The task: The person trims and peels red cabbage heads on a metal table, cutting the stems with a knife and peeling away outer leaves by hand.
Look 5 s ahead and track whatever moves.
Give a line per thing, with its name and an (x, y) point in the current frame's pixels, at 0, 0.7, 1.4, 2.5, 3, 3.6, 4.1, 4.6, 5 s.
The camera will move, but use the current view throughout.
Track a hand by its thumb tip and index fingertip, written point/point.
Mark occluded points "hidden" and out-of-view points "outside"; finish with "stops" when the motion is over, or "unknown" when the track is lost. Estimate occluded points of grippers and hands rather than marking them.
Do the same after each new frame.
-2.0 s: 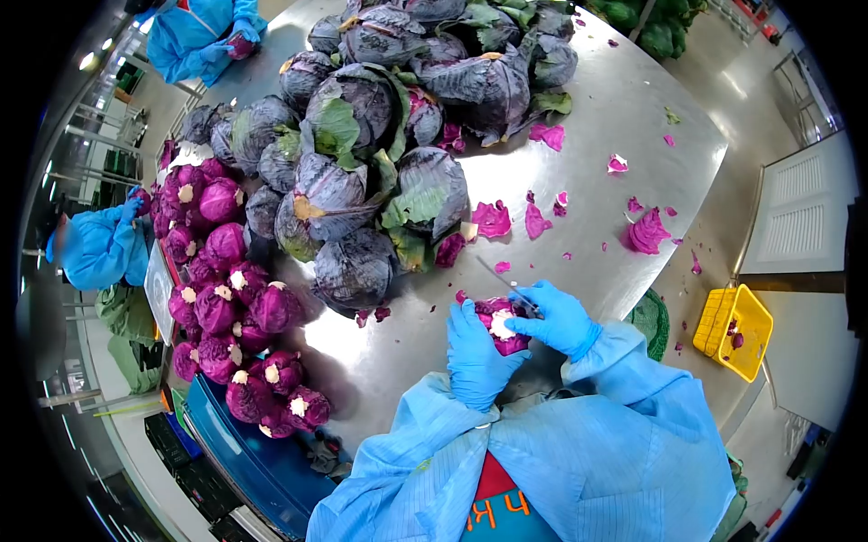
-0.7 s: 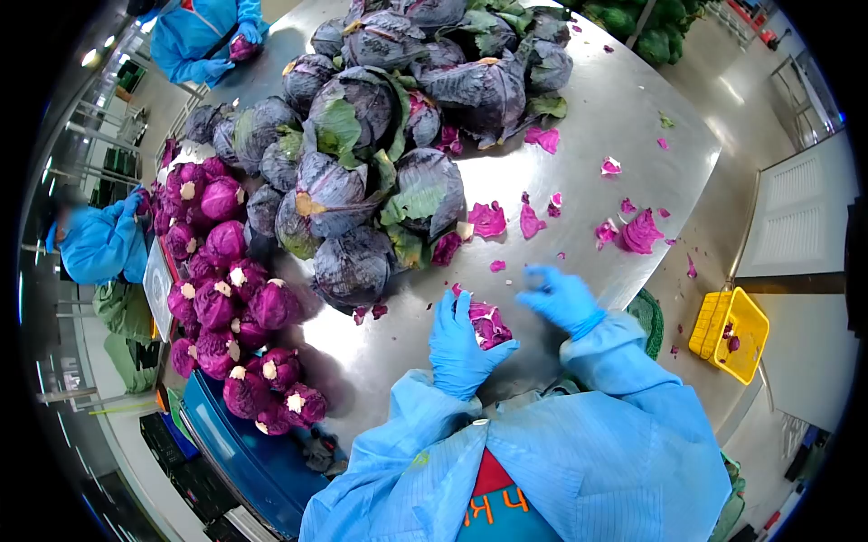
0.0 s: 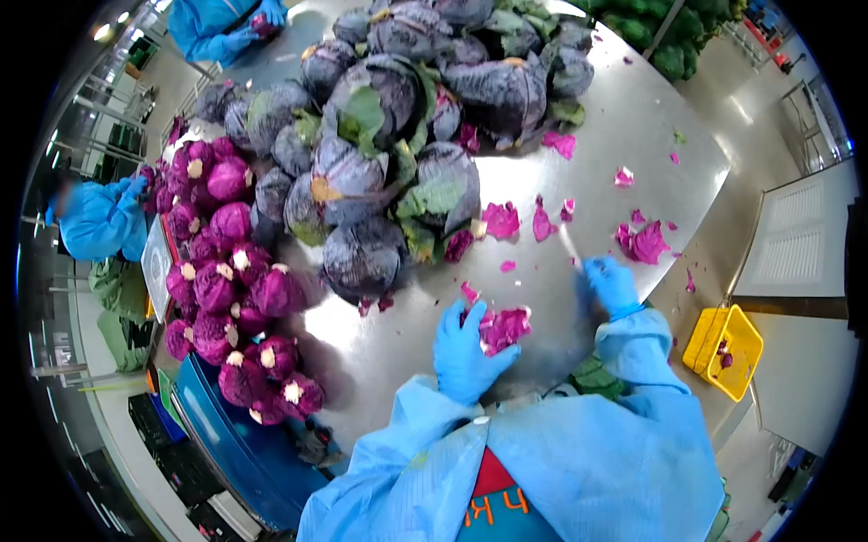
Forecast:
peeled red cabbage head: (499, 329) (475, 329) (453, 336) (435, 347) (464, 364) (479, 367) (475, 365) (479, 360) (483, 362)
curved knife with wooden handle: (574, 257) (622, 283) (477, 333) (480, 339) (530, 276) (498, 322) (473, 356) (486, 344) (497, 336)
large purple cabbage leaf: hidden hidden hidden hidden (509, 300) (583, 220) stops
left hand: (513, 351)/(479, 306) (492, 353)/(444, 297) (468, 353)/(420, 314) (422, 341)/(419, 320) (469, 384)/(441, 328) (486, 398)/(467, 338) (479, 395)/(465, 336) (484, 389)/(460, 327) (488, 392)/(470, 329)
right hand: (586, 266)/(590, 267) (602, 305)/(599, 287) (481, 348)/(477, 335) (471, 347)/(463, 325) (534, 285)/(523, 266) (557, 324)/(564, 278) (490, 358)/(483, 340) (488, 325)/(478, 308) (502, 365)/(492, 347)

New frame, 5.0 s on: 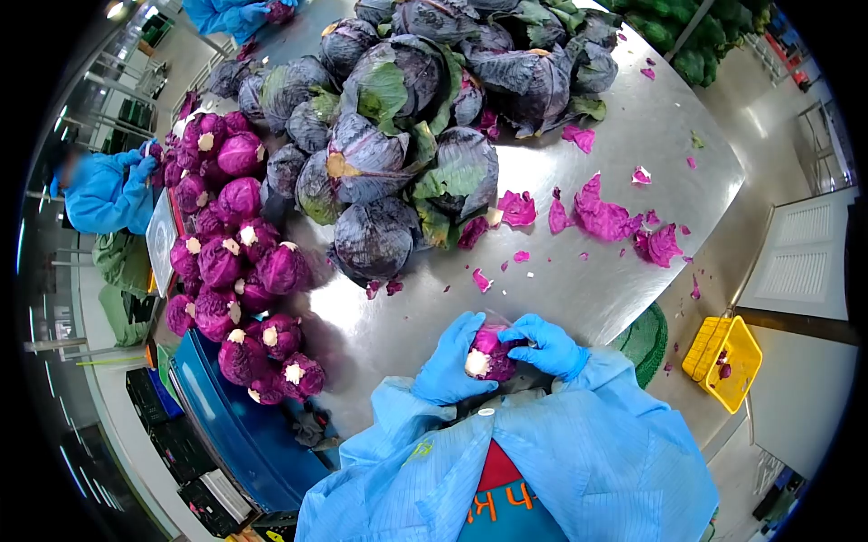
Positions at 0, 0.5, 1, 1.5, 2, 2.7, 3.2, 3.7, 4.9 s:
peeled red cabbage head: (491, 352) (484, 347) (485, 323) (493, 325) (503, 327) (466, 307) (433, 328) (464, 346) (511, 332)
curved knife with wooden handle: (507, 327) (672, 227) (524, 318) (506, 299) (528, 372) (527, 325) (526, 300) (587, 281) hidden
large purple cabbage leaf: (601, 215) (601, 215) (601, 215) (601, 215) (601, 215) (632, 303) hidden hidden hidden
left hand: (495, 383)/(480, 319) (491, 375)/(467, 314) (489, 356)/(453, 292) (503, 357)/(482, 285) (518, 363)/(479, 292) (425, 303)/(471, 283) (384, 319)/(454, 297) (441, 315)/(487, 304) (513, 376)/(492, 294)
right hand: (510, 357)/(502, 337) (649, 241)/(657, 220) (501, 330)/(510, 299) (498, 334)/(512, 317) (526, 409)/(522, 390) (642, 309)/(641, 299) (509, 302)/(497, 289) (576, 296)/(573, 281) (636, 309)/(642, 291)

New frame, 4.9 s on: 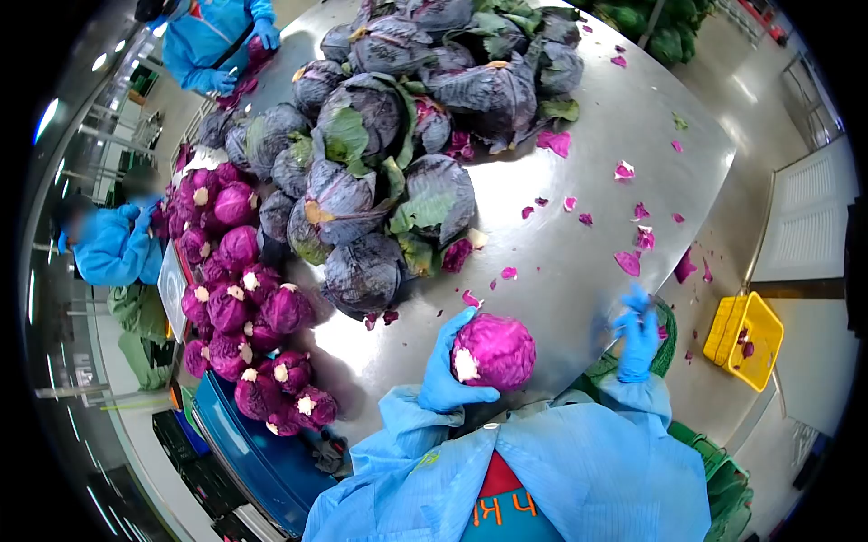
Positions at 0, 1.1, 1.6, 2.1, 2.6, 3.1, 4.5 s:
peeled red cabbage head: (494, 352) (452, 331) (469, 321) (481, 316) (478, 320) (466, 336) (488, 331)
curved knife with wooden handle: hidden (496, 292) (526, 273) (514, 316) (517, 353) (535, 307) hidden
left hand: (499, 395)/(473, 317) (395, 322)/(438, 301) (426, 315)/(469, 300) (464, 331)/(442, 288) (455, 320)/(449, 294) (466, 381)/(448, 313) (509, 364)/(468, 303)
right hand: (630, 311)/(634, 292) (483, 316)/(484, 321) (503, 290)/(503, 291) (518, 279)/(483, 285) (517, 293)/(483, 295) (508, 366)/(504, 296) (535, 326)/(535, 317)

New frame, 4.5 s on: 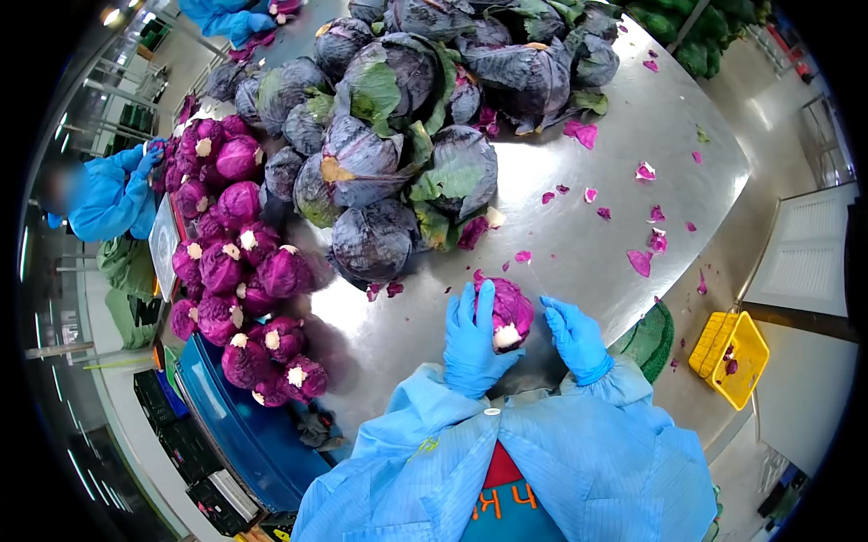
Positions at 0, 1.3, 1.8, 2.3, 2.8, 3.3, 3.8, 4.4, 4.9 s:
curved knife with wooden handle: hidden (525, 324) (516, 313) (509, 303) (533, 311) (500, 273) (489, 267) (634, 222) (502, 269)
left hand: (518, 351)/(487, 283) (527, 334)/(471, 279) (527, 327)/(478, 279) (527, 331)/(484, 283) (527, 326)/(499, 294) (529, 323)/(490, 278) (529, 305)/(505, 286) (525, 324)/(472, 273) (525, 338)/(486, 276)
right hand: (549, 315)/(548, 304) (530, 341)/(548, 343) (533, 320)/(518, 313) (517, 321)/(520, 316) (523, 321)/(528, 297) (508, 313)/(515, 289) (515, 304)/(516, 292) (623, 235)/(626, 218) (506, 314)/(506, 283)

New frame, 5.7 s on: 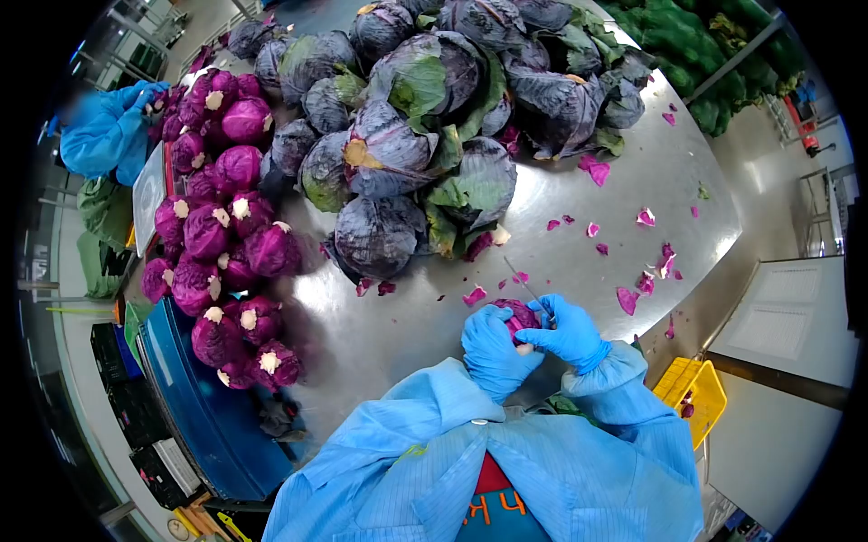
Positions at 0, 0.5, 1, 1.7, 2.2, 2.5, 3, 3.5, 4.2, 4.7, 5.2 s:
peeled red cabbage head: (515, 325) (527, 330) (536, 320) (538, 345) (539, 352) (542, 364) (539, 357) (544, 359) (542, 347) (542, 351) (532, 345)
curved knife with wooden handle: (532, 294) (535, 297) (554, 305) (567, 334) (618, 324) (554, 318) (619, 332) (616, 344) (611, 363) (573, 341) (576, 341)
left hand: (538, 343)/(504, 312) (545, 342)/(536, 301) (555, 352)/(535, 295) (549, 376)/(549, 320) (545, 382)/(531, 315) (544, 382)/(540, 328) (544, 384)/(533, 322) (549, 381)/(542, 327) (551, 374)/(529, 309) (552, 372)/(532, 313) (550, 375)/(517, 309)
right hand: (519, 334)/(533, 309) (538, 325)/(546, 313) (541, 321)/(544, 288) (546, 349)/(554, 326) (592, 330)/(605, 312) (541, 334)/(541, 320) (607, 344)/(618, 338) (556, 347)/(557, 335) (593, 367)/(602, 360) (554, 360)/(557, 348) (556, 343)/(563, 327)

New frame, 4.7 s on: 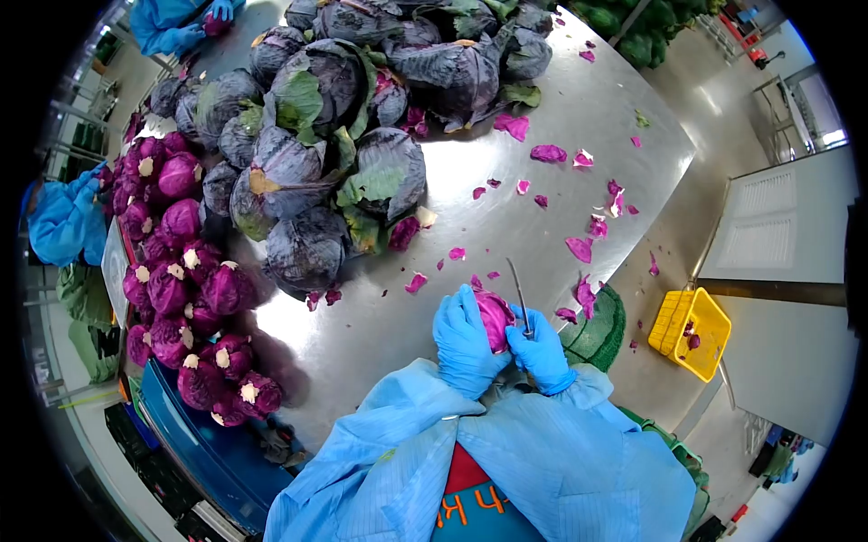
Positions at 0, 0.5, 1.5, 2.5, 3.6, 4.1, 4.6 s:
peeled red cabbage head: (488, 322) (476, 319) (446, 319) (449, 317) (447, 313) stops
curved knife with wooden handle: (522, 305) (526, 304) (457, 308) (462, 297) (480, 293) (515, 330) (442, 320)
left hand: (508, 341)/(464, 287) (505, 345)/(448, 286) (469, 345)/(425, 290) (468, 349)/(417, 287) (465, 344)/(415, 281) (462, 343)/(411, 283) (465, 343)/(423, 280)
right hand: (505, 328)/(509, 316) (504, 310)/(510, 293) (466, 332)/(446, 295) (470, 338)/(460, 291) (473, 327)/(473, 283) (506, 378)/(498, 362) (451, 337)/(441, 306)

